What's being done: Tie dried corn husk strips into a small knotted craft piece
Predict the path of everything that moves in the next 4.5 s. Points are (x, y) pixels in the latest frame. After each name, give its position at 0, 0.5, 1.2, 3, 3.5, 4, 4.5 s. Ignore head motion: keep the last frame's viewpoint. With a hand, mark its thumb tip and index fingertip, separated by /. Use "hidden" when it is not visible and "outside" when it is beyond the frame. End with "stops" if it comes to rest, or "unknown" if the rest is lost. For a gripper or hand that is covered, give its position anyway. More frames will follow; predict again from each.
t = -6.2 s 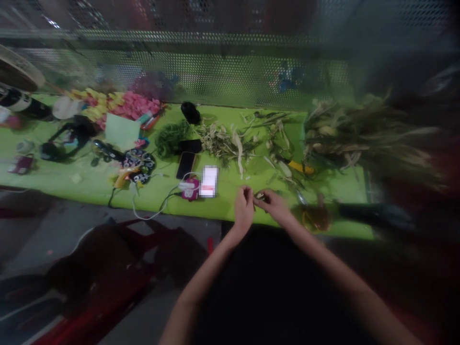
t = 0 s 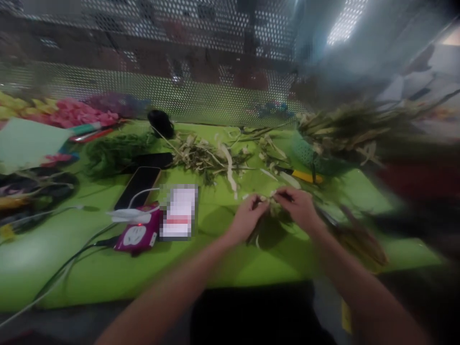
small corn husk bundle: (264, 204) (273, 208) (275, 213) (262, 225) (261, 227) (264, 225) (271, 213)
left hand: (270, 204)/(266, 206) (272, 209)/(269, 208) (273, 215)/(272, 210) unknown
right hand: (275, 197)/(274, 199) (278, 203)/(277, 203) (280, 207)/(278, 205) (270, 222)/(262, 221) (269, 220)/(263, 220) (273, 209)/(273, 211) (276, 210)/(275, 210)

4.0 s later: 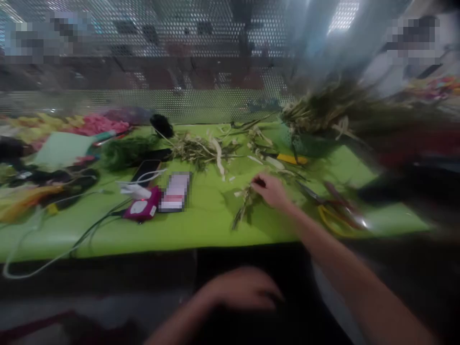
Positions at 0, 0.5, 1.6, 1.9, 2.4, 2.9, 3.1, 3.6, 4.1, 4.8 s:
small corn husk bundle: (245, 198) (251, 187) (244, 193) (241, 201) (253, 208) (250, 208) stops
yellow-handled scissors: (329, 213) (329, 213) (329, 213) (329, 213) (323, 208) (324, 212) (325, 214) (282, 212) (276, 208) (278, 208)
right hand: (252, 185)/(252, 186) (253, 184)/(253, 185) (253, 180)/(252, 176) (252, 183)/(251, 179) (331, 209)/(327, 199) unknown

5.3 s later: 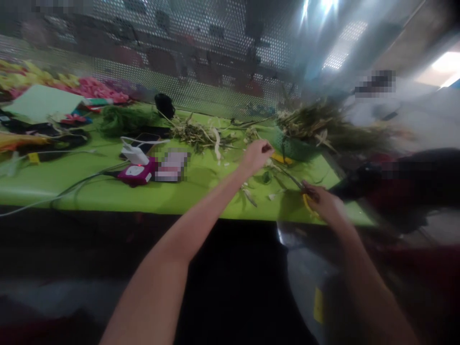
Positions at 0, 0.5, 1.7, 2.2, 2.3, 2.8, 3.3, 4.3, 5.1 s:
small corn husk bundle: (244, 190) (244, 190) (245, 171) (247, 169) (247, 170) (247, 169) (245, 177) (253, 172) (241, 167)
left hand: (272, 153)/(272, 154) (232, 158)/(234, 155) (247, 175)/(242, 176) (245, 170)/(245, 167) (246, 171)/(244, 169) (247, 173)/(244, 169) (246, 170)/(242, 172) (246, 179)/(246, 179) (243, 165)/(238, 163)
right hand: (307, 198)/(307, 186) (259, 191)/(261, 190) (247, 168)/(252, 165) (250, 170)/(250, 167) (250, 171)/(250, 169) (249, 172)/(249, 171) (248, 172)/(250, 171) (259, 168)/(261, 169) (247, 176)/(247, 177)

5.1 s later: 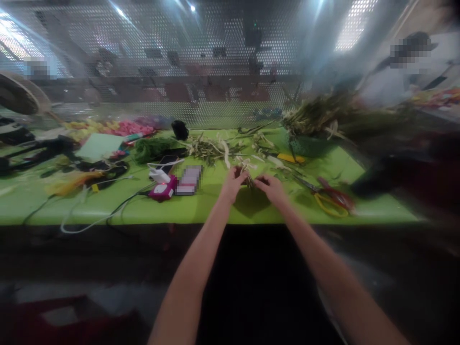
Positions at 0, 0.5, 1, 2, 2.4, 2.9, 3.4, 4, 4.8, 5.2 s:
small corn husk bundle: (247, 173) (246, 177) (244, 176) (247, 175) (257, 180) (256, 180) (249, 178) (251, 179) stops
yellow-handled scissors: (322, 197) (322, 197) (322, 197) (322, 197) (322, 197) (322, 197) (319, 194) (335, 196) (283, 194) (279, 192)
left hand: (249, 171)/(246, 169) (251, 175)/(249, 172) (247, 173)/(243, 173) (251, 181)/(252, 177) (256, 183)/(255, 182) (256, 180)/(256, 175) (252, 176)/(252, 177) (253, 177)/(253, 179) (256, 178)/(255, 182) (256, 180)/(256, 183)
right hand: (254, 181)/(256, 182) (258, 179)/(259, 182) (252, 185)/(253, 187) (260, 180)/(261, 172) (260, 176)/(263, 177) (258, 177)/(260, 178) (325, 201)/(321, 192) (331, 201)/(326, 190) (275, 199)/(273, 192) (272, 200)/(270, 193)

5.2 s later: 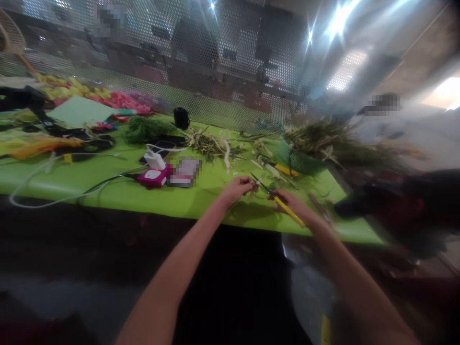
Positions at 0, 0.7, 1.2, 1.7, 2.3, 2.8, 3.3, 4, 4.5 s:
small corn husk bundle: (254, 186) (253, 182) (255, 188) (255, 182) (255, 182) (257, 182) (246, 173) stops
yellow-handled scissors: (279, 200) (285, 190) (274, 183) (280, 180) (276, 201) (275, 200) (282, 201) (277, 204) (292, 205)
left hand: (257, 184)/(257, 187) (254, 181)/(253, 179) (253, 177)/(254, 179) (251, 181)/(248, 179) (253, 181)/(246, 179) (255, 183)/(248, 181) (246, 174)/(239, 173) stops
right hand: (270, 207)/(268, 199) (272, 192)/(274, 188) (260, 186)/(265, 176) (268, 185)/(272, 175) (266, 203)/(265, 194) (264, 200)/(264, 197) (274, 205)/(272, 200) (267, 205)/(268, 202) (287, 204)/(289, 199)

